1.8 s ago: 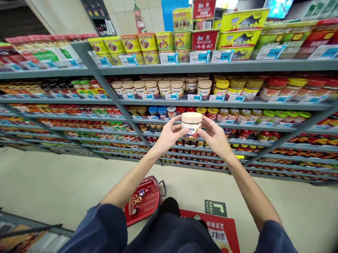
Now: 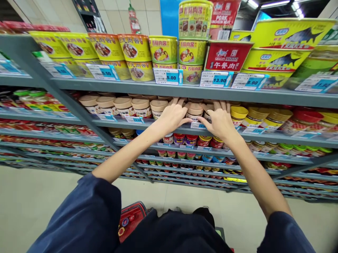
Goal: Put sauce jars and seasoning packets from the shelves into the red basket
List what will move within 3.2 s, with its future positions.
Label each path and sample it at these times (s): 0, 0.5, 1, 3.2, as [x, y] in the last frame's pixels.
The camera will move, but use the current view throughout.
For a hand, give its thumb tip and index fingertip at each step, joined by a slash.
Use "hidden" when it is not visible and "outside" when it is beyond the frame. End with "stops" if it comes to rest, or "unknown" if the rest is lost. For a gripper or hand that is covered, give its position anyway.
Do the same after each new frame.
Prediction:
left hand: [192, 120]/[184, 115] [188, 127]/[190, 122] [196, 125]/[196, 121] [198, 114]/[193, 115]
right hand: [198, 118]/[203, 113] [209, 128]/[207, 124] [209, 125]/[208, 124] [212, 115]/[214, 115]

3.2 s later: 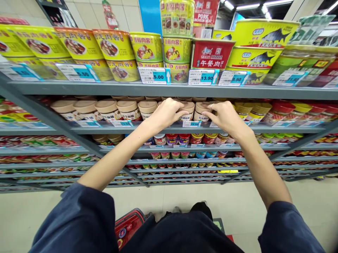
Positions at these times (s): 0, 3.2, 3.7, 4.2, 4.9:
glass jar of orange chili sauce: hidden hidden [133, 243] [122, 250] outside
right hand: [202, 113]/[204, 112] outside/[145, 251] outside/[141, 226] [132, 250]/[133, 221] outside/[154, 252]

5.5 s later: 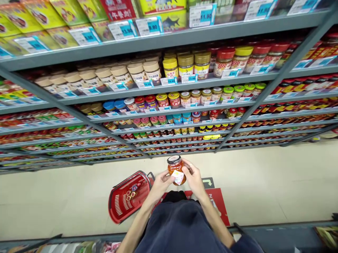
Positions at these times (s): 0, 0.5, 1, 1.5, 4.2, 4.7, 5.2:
glass jar of orange chili sauce: [177, 171] [187, 161] [205, 161] [236, 164] [156, 176] [141, 176] [129, 173]
left hand: [176, 177]/[178, 170] [186, 165]/[189, 160] [205, 164]/[203, 160] [240, 167]/[233, 163] [152, 180]/[161, 175] [136, 181]/[145, 173] [124, 179]/[134, 179]
right hand: [182, 166]/[180, 158] [190, 162]/[192, 151] [211, 160]/[208, 150] [242, 162]/[233, 155] unknown

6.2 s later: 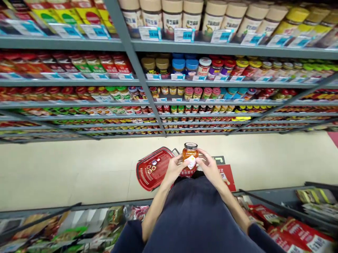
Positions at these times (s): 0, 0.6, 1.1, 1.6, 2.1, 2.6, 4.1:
glass jar of orange chili sauce: [190, 156] [204, 157] [249, 154] [268, 147] [276, 140] [298, 148] [303, 150]
left hand: [190, 161]/[190, 153] [206, 163]/[203, 156] [252, 158]/[242, 153] [270, 149]/[261, 145] [282, 144]/[270, 141] [303, 150]/[290, 147] [310, 153]/[293, 150]
right hand: [197, 158]/[196, 149] [212, 159]/[208, 150] [259, 155]/[252, 147] [277, 149]/[270, 142] [287, 143]/[276, 137] [308, 147]/[296, 142] [314, 151]/[303, 143]

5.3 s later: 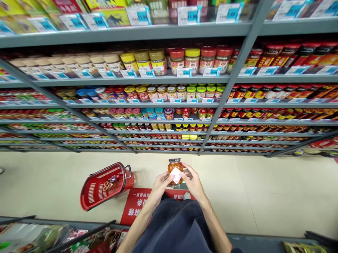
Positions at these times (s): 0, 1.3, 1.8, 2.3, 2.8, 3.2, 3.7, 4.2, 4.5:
glass jar of orange chili sauce: [175, 171] [176, 170] [176, 167] [178, 171] [175, 171] [168, 172] [165, 174] [150, 172] [128, 174]
left hand: [175, 174]/[177, 171] [175, 172]/[178, 170] [175, 172]/[177, 171] [175, 174]/[178, 172] [172, 174]/[176, 172] [168, 175]/[170, 173] [164, 178]/[166, 176] [146, 177]/[152, 175] [123, 178]/[132, 175]
right hand: [181, 172]/[181, 163] [182, 170]/[180, 161] [183, 172]/[182, 162] [183, 176]/[184, 164] [181, 175]/[181, 164] [174, 176]/[175, 165] [171, 178]/[171, 167] [153, 178]/[159, 166] [129, 179]/[137, 167]

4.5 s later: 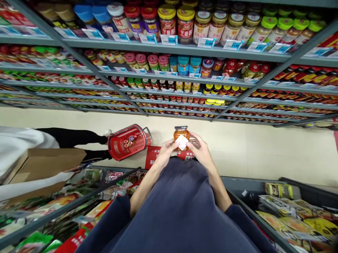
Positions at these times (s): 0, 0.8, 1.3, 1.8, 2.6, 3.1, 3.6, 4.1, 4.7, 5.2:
glass jar of orange chili sauce: [182, 138] [150, 138] [155, 138] [151, 139] [146, 136] [151, 142] [153, 140] [146, 133] [140, 133] [132, 130]
left hand: [180, 142]/[182, 139] [149, 142]/[155, 138] [152, 142]/[158, 138] [147, 144]/[154, 139] [138, 142]/[150, 140] [146, 145]/[154, 142] [148, 143]/[156, 140] [140, 137]/[149, 133] [134, 137]/[143, 134] [124, 131]/[136, 130]
right hand: [187, 143]/[188, 132] [155, 142]/[158, 131] [159, 142]/[162, 132] [154, 144]/[158, 133] [148, 142]/[153, 131] [153, 145]/[158, 136] [155, 143]/[161, 135] [149, 137]/[154, 128] [143, 136]/[147, 127] [134, 133]/[143, 125]

